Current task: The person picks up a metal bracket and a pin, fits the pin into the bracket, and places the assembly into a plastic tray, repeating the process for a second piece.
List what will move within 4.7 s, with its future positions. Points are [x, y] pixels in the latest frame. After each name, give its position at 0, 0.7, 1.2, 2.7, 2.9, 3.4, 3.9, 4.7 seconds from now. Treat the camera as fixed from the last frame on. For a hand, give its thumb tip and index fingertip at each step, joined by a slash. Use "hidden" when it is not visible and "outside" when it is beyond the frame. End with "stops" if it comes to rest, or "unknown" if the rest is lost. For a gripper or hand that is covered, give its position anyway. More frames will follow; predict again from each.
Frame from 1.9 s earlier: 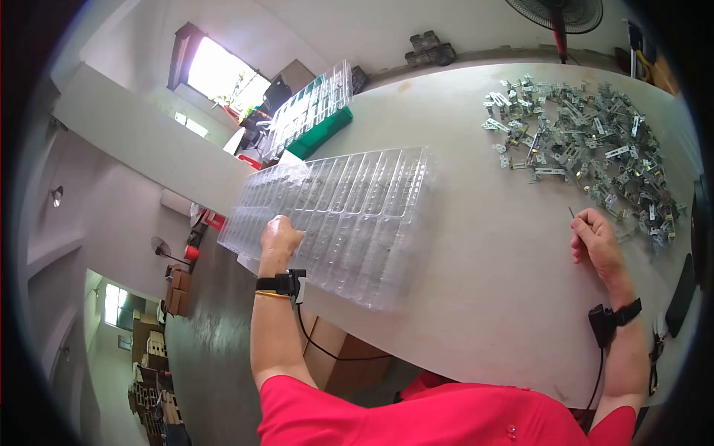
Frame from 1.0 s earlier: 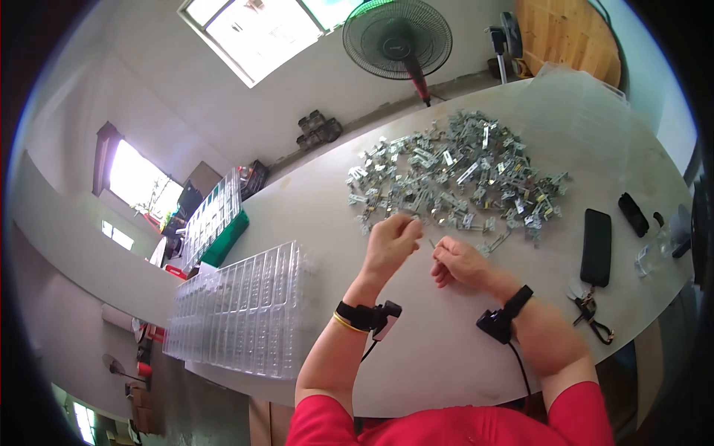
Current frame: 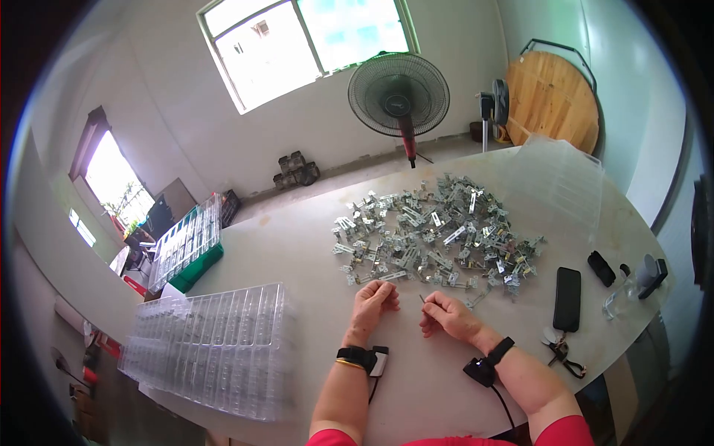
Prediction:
thin metal pin: [423, 299] [423, 297] [424, 296] [427, 297] [427, 296] [427, 297] [403, 292] [406, 300]
slotted metal bracket: [392, 275] [392, 275] [392, 275] [397, 281] [401, 275] [400, 303] [386, 303] [399, 299]
left hand: [388, 282]/[393, 287] [392, 285]/[395, 290] [395, 284]/[398, 290] [388, 286]/[388, 278] [395, 282]/[393, 274] [398, 294]/[400, 295] [386, 291]/[392, 291] [395, 296]/[398, 294]
right hand: [426, 305]/[424, 310] [424, 302]/[424, 306] [430, 299]/[426, 305] [432, 301]/[428, 308] [432, 302]/[430, 308] [431, 302]/[429, 308] [407, 299]/[404, 305] [412, 302]/[409, 309]

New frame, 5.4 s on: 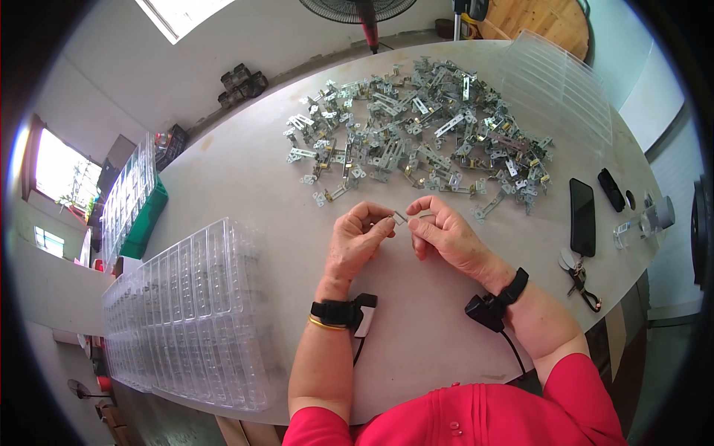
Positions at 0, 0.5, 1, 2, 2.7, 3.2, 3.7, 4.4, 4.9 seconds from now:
thin metal pin: [402, 217] [405, 219] [425, 226] [403, 217] [412, 215] [406, 220] [420, 199] [411, 208] [407, 213]
slotted metal bracket: [390, 221] [401, 233] [391, 218] [394, 224] [409, 239] [394, 220] [387, 210] [376, 202] [391, 212]
left hand: [391, 220]/[390, 217] [404, 233]/[402, 227] [382, 216]/[386, 213] [388, 219]/[389, 214] [396, 231]/[400, 228] [379, 214]/[384, 215] [355, 201]/[389, 198] [366, 203]/[380, 220] [387, 209]/[387, 230]
right hand: [413, 221]/[409, 217] [413, 220]/[410, 227] [425, 206]/[422, 215] [414, 223]/[411, 224] [418, 220]/[415, 233] [415, 228]/[413, 231] [427, 206]/[420, 210] [418, 214]/[415, 223] [417, 217]/[414, 227]

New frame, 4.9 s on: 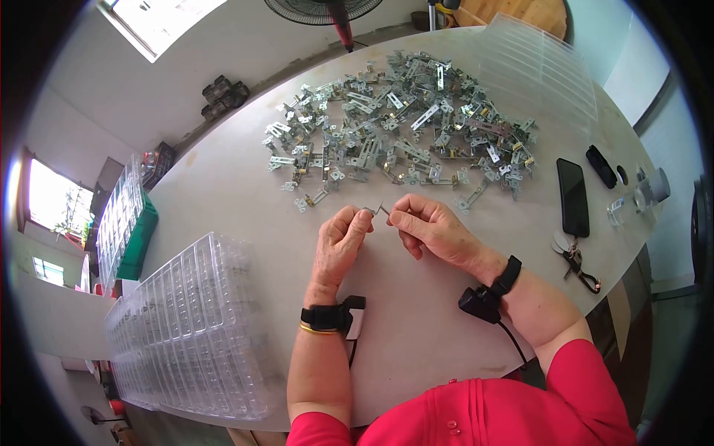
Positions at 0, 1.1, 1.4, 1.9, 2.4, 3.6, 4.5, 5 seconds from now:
thin metal pin: [385, 211] [384, 214] [392, 199] [385, 211] [382, 208] [402, 186] [395, 198] [392, 204]
slotted metal bracket: [370, 212] [378, 226] [371, 213] [372, 215] [392, 225] [393, 208] [390, 210] [373, 204]
left hand: [366, 209]/[368, 230] [386, 228]/[373, 241] [361, 210]/[366, 231] [358, 211]/[364, 233] [384, 227]/[377, 241] [383, 225]/[383, 224] [383, 224]/[377, 210] [363, 213]/[361, 214]
right hand: [396, 215]/[394, 224] [393, 219]/[392, 220] [399, 205]/[399, 212] [393, 217]/[394, 223] [399, 212]/[389, 217] [410, 194]/[403, 193] [396, 215]/[396, 222] [399, 212]/[400, 221]

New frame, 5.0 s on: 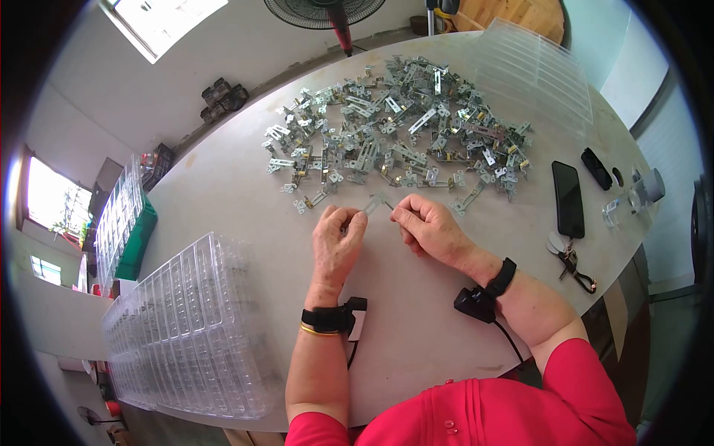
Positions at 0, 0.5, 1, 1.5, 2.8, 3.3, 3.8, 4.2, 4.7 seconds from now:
slotted metal bracket: [370, 205] [378, 205] [373, 205] [354, 158] [148, 308] hidden hidden hidden hidden
left hand: [361, 215]/[359, 215] [370, 216]/[361, 214] [369, 215]/[361, 212] [344, 169]/[340, 175] [145, 314]/[147, 316] [154, 316]/[153, 314] [146, 308]/[145, 307] [147, 226]/[142, 242] [454, 114]/[443, 117]
right hand: [396, 213]/[397, 222] [400, 206]/[397, 216] [402, 200]/[399, 209] [409, 192]/[404, 201] stops

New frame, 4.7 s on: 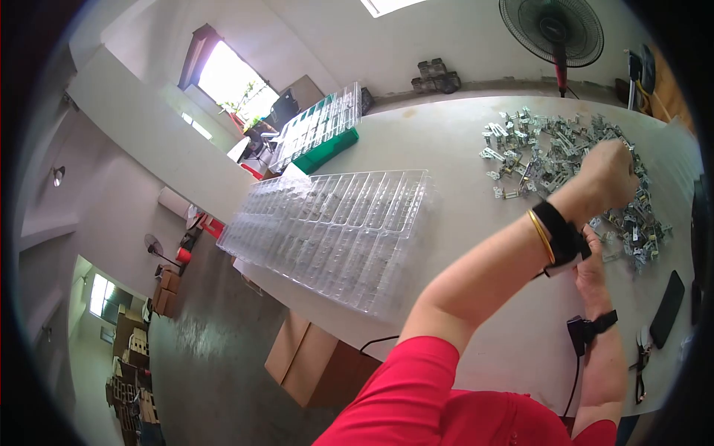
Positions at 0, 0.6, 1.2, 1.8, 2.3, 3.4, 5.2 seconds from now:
left hand: [625, 179]/[618, 178] [538, 185]/[537, 187] [499, 132]/[497, 133] [310, 185]/[308, 191] [316, 196]/[313, 201] [582, 146]/[577, 147] [517, 197]/[515, 201]

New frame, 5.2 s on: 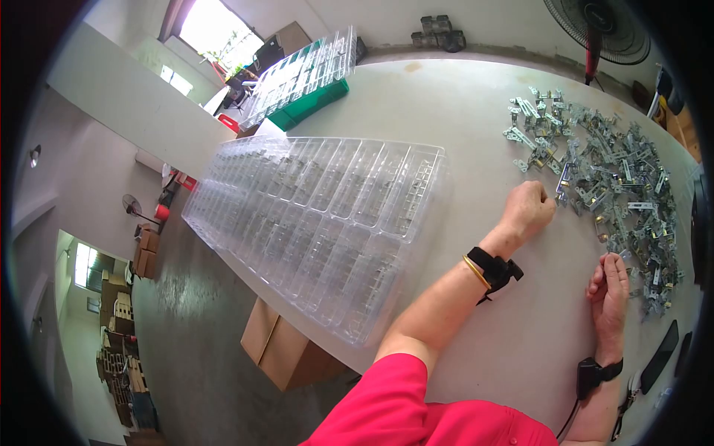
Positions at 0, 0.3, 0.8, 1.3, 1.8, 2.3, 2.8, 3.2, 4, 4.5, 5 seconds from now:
thin metal pin: hidden [594, 259] [532, 319] [486, 354] [509, 338] [499, 347] [565, 282] [589, 263] [609, 250] stops
slotted metal bracket: hidden hidden hidden hidden hidden hidden [559, 207] [562, 217] [581, 254] [586, 251] [581, 230]
left hand: [548, 202]/[543, 205] [558, 212]/[551, 215] [563, 213]/[556, 221] [563, 215]/[556, 222] [562, 214]/[556, 224] [559, 210]/[554, 220] [551, 200]/[544, 209] [548, 189]/[546, 215] [572, 227]/[566, 250] [593, 254]/[592, 239] [580, 236]/[579, 234]

